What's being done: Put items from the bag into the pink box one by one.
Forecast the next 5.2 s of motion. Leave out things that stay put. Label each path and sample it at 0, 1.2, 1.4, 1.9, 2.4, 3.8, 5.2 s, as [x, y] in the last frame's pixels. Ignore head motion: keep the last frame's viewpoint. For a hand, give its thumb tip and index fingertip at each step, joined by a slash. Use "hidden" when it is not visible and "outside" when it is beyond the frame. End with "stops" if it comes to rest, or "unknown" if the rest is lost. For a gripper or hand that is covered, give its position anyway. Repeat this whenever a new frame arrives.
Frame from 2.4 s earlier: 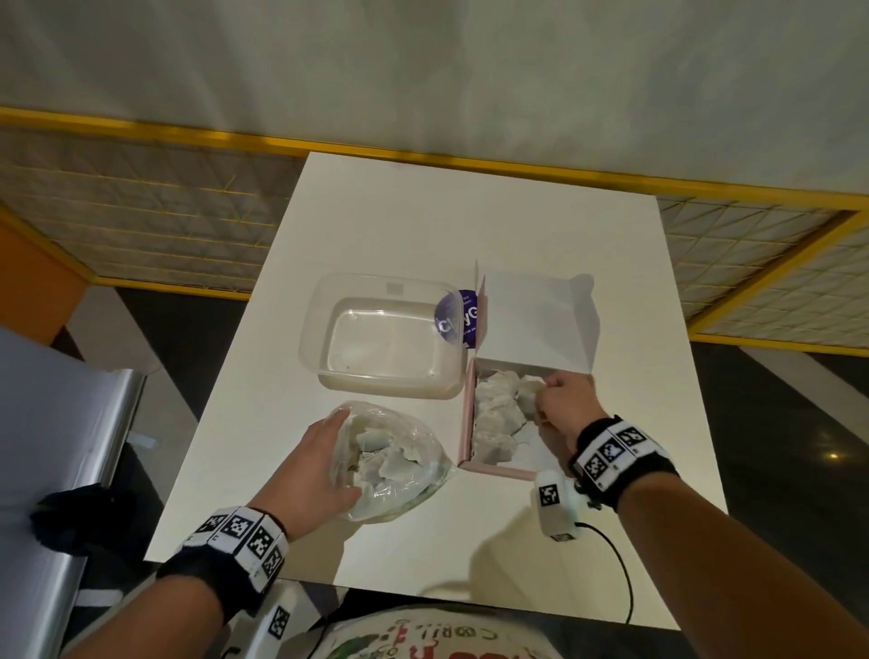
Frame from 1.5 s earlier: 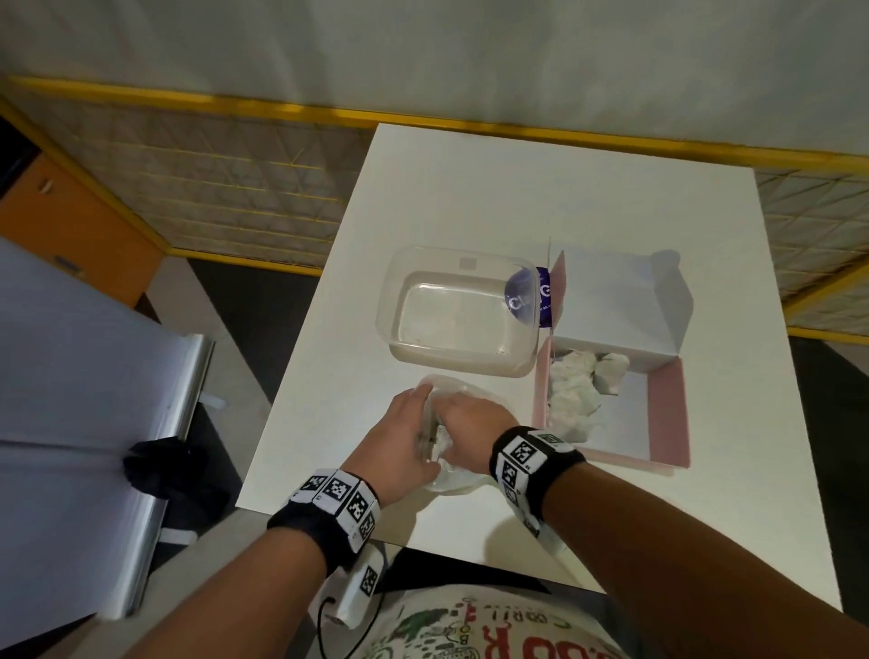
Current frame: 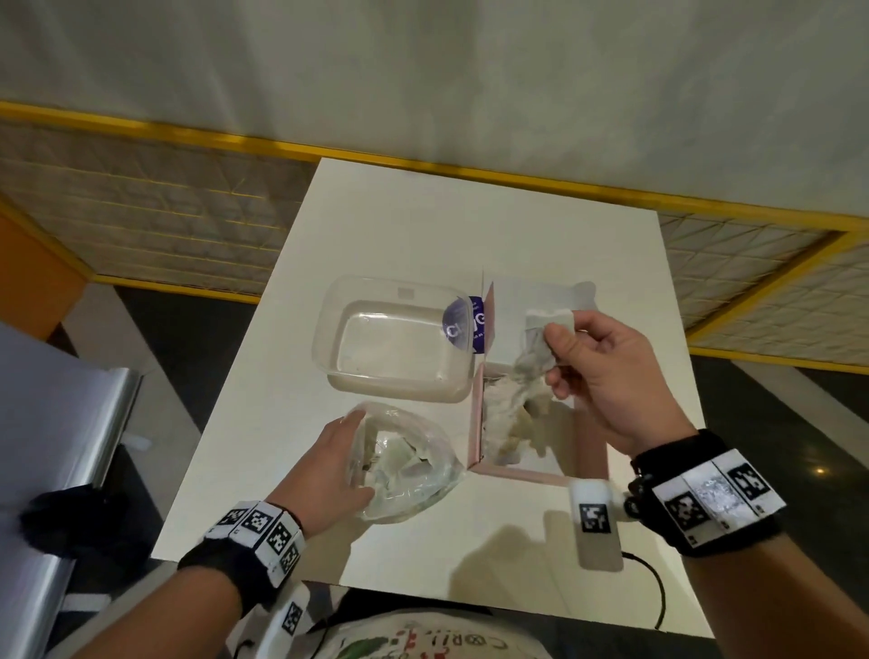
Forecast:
clear plastic bag: [405, 462] [406, 468] [391, 470] [397, 476] [400, 472] [385, 471] [372, 475]
white tea bag: [540, 348] [537, 412] stops
white tea bag: hidden hidden hidden [399, 448] [409, 398] [534, 444] [534, 444]
left hand: [375, 489]/[361, 404] [380, 498]/[366, 415] [371, 501]/[365, 419] [370, 505]/[360, 418] [368, 502]/[363, 415] [360, 494]/[360, 415] [341, 477]/[351, 418]
right hand: [553, 331]/[547, 329] [446, 441]/[431, 435] [408, 475]/[380, 456] [397, 449]/[398, 449] [427, 403]/[426, 399] [405, 467]/[399, 471] [364, 461]/[368, 474]

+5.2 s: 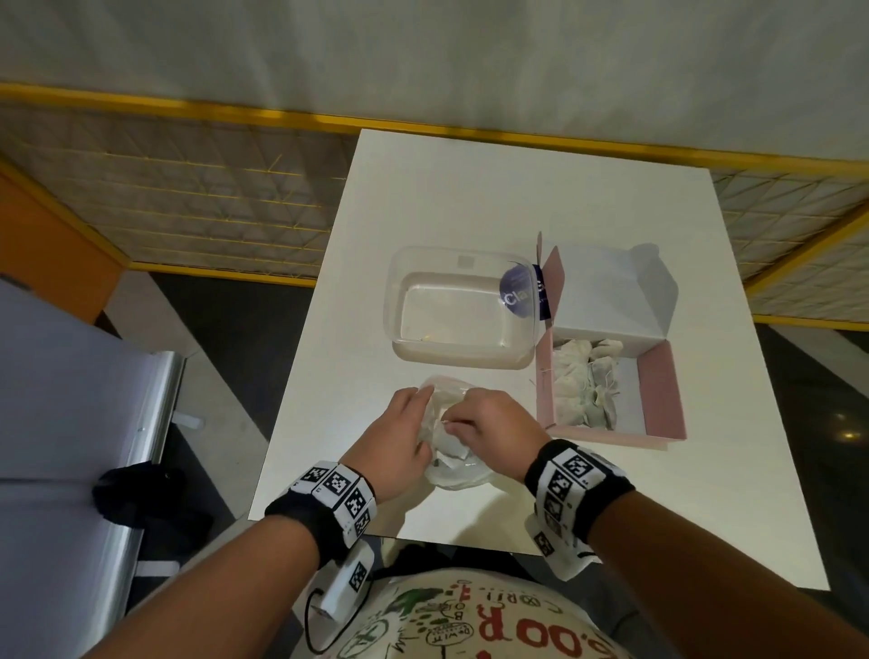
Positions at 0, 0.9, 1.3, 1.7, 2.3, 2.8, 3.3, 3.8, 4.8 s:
clear plastic bag: [455, 438] [476, 431] [481, 430] [463, 430] [464, 438] [476, 433] [479, 434] [470, 441] [455, 440]
white tea bag: [449, 438] [646, 362] [617, 376] [629, 382] stops
white tea bag: hidden hidden hidden hidden [459, 435] [526, 341] [629, 373] [609, 378] [609, 378]
left hand: [426, 440]/[429, 384] [436, 433]/[431, 379] [444, 434]/[435, 379] [445, 442]/[437, 382] [438, 444]/[431, 385] [432, 441]/[432, 384] [440, 441]/[434, 383] [444, 448]/[439, 387] [441, 464]/[433, 396]
right hand: [449, 424]/[452, 437] [667, 349]/[673, 364] [629, 356]/[628, 363] [465, 435]/[478, 432] [468, 422]/[468, 423] [549, 334]/[548, 330] [643, 359]/[650, 362] [490, 440]/[474, 427] [457, 436]/[453, 444]

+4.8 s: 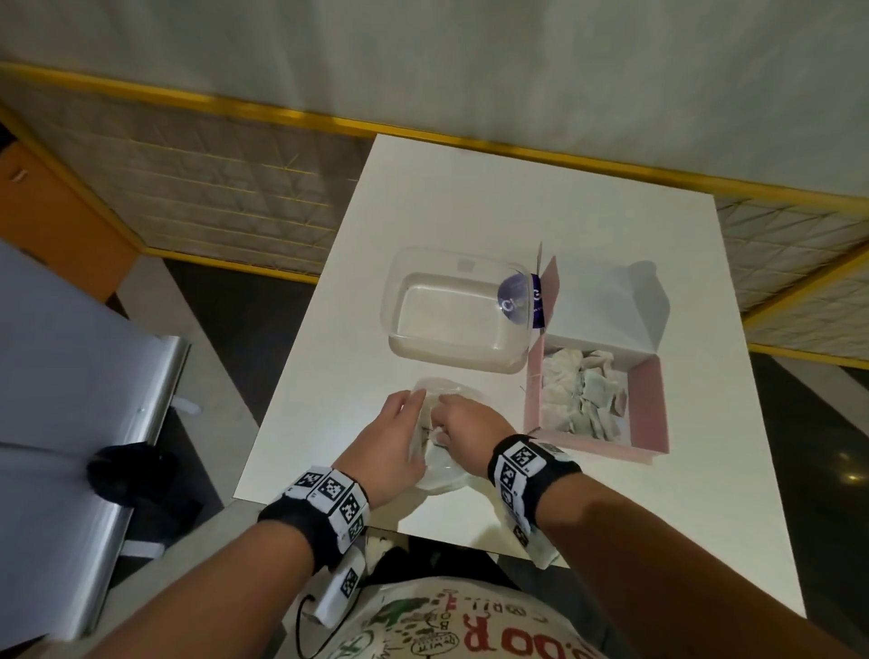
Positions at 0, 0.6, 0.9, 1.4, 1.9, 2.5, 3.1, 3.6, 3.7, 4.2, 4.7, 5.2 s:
clear plastic bag: [440, 435] [451, 435] [454, 432] [458, 430] [445, 428] [435, 436] [449, 436] [455, 433] [457, 434] [468, 436] stops
white tea bag: hidden [473, 390] [587, 365] [617, 379] [619, 398] [619, 398] hidden hidden hidden hidden hidden hidden
white tea bag: hidden hidden hidden hidden hidden [436, 424] [477, 376] [635, 397] hidden hidden hidden hidden
left hand: [424, 457]/[422, 391] [418, 452]/[416, 384] [419, 441]/[417, 380] [421, 443]/[418, 381] [422, 454]/[418, 387] [411, 453]/[411, 388] [415, 442]/[416, 382] [418, 441]/[419, 381] [419, 440]/[419, 381] [431, 447]/[427, 386] [434, 445]/[425, 387] [435, 440]/[427, 383]
right hand: [443, 432]/[438, 439] [460, 397]/[457, 370] [589, 360]/[590, 353] [625, 373]/[617, 373] [422, 452]/[434, 420] [440, 420]/[444, 422] [494, 368]/[494, 368] [648, 380]/[643, 386] [642, 383]/[629, 391] [554, 379]/[542, 379] [569, 367]/[556, 356] [534, 362]/[529, 366]

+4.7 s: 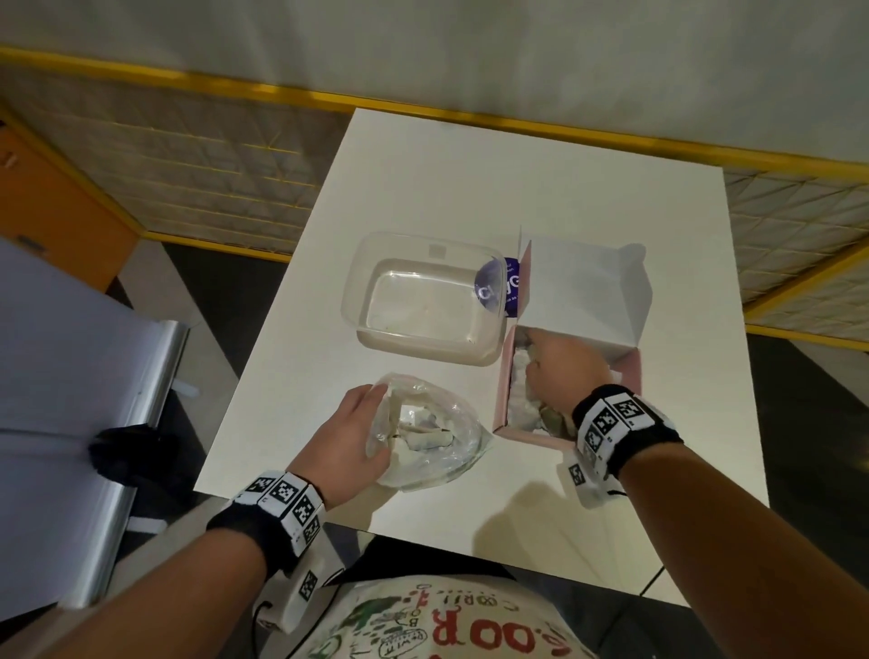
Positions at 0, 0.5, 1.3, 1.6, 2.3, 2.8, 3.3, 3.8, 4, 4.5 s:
white tea bag: hidden hidden [407, 414] [454, 353] [596, 386] [593, 380] stops
white tea bag: hidden hidden hidden hidden hidden hidden hidden [397, 417] [392, 387] [480, 347]
right hand: [539, 361]/[528, 349] [493, 358]/[490, 362] [396, 399]/[401, 405] [452, 341]/[454, 347] [606, 390]/[608, 402] [456, 391]/[448, 398] [411, 436]/[415, 430] [407, 404]/[407, 404] [411, 376]/[415, 375] [507, 342]/[512, 341]

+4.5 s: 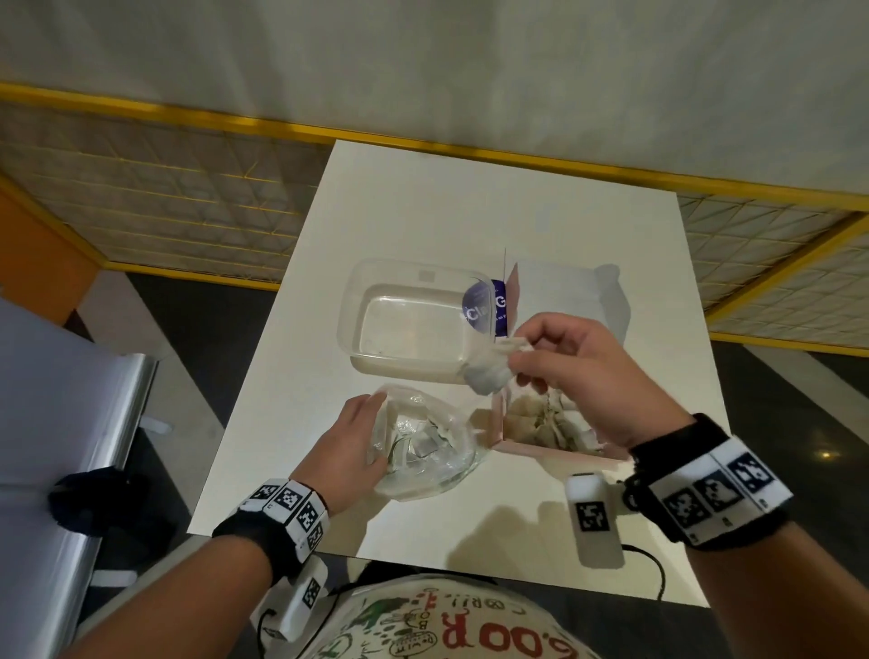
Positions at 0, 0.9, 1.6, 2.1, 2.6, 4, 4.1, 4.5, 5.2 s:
clear plastic bag: [425, 443] [432, 443] [421, 438] [409, 438] [409, 446] [415, 443] [417, 445] [400, 451] [417, 447]
white tea bag: [490, 368] [564, 416] [553, 417] [553, 417] [553, 417] hidden hidden hidden hidden
white tea bag: hidden hidden hidden [386, 442] [405, 431] [548, 407] stops
white tea bag: hidden hidden hidden hidden hidden hidden hidden [391, 449] [419, 421]
left hand: [386, 454]/[384, 391] [392, 455]/[388, 392] [395, 463]/[392, 398] [375, 460]/[376, 395] [380, 454]/[378, 391] [386, 469]/[382, 404] [383, 473]/[379, 408] [373, 468]/[371, 403] [384, 456]/[383, 390]
right hand: [513, 362]/[517, 361] [567, 423]/[557, 422] [396, 442]/[392, 432] [390, 442]/[385, 458] [416, 426]/[425, 442] [393, 460]/[392, 446] [391, 458]/[391, 439] [392, 458]/[397, 454] [428, 417]/[420, 411]

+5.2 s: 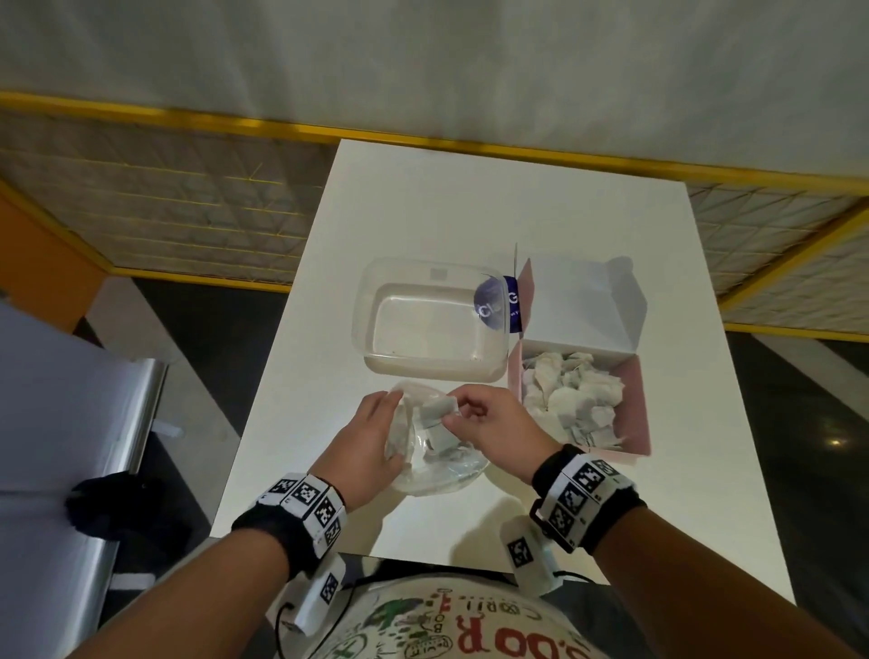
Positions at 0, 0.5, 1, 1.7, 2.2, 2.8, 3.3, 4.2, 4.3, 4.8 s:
white tea bag: [437, 420] [491, 363] [571, 407] [574, 410] [574, 410] [574, 410] [574, 410] hidden hidden hidden
white tea bag: hidden hidden hidden hidden hidden hidden [445, 427] [577, 395] [589, 388] [593, 389]
left hand: [404, 456]/[400, 390] [405, 446]/[401, 386] [408, 447]/[404, 387] [407, 459]/[409, 396] [394, 470]/[404, 410] [396, 469]/[404, 409] [400, 448]/[400, 396] [405, 452]/[409, 394] [406, 454]/[409, 396] [412, 464]/[418, 402]
right hand: [448, 416]/[439, 410] [502, 359]/[497, 352] [592, 410]/[604, 421] [421, 462]/[418, 454] [435, 455]/[418, 444] [440, 444]/[418, 423] [439, 404]/[427, 403] [583, 411]/[578, 398] [600, 401]/[587, 372] [444, 440]/[442, 439]

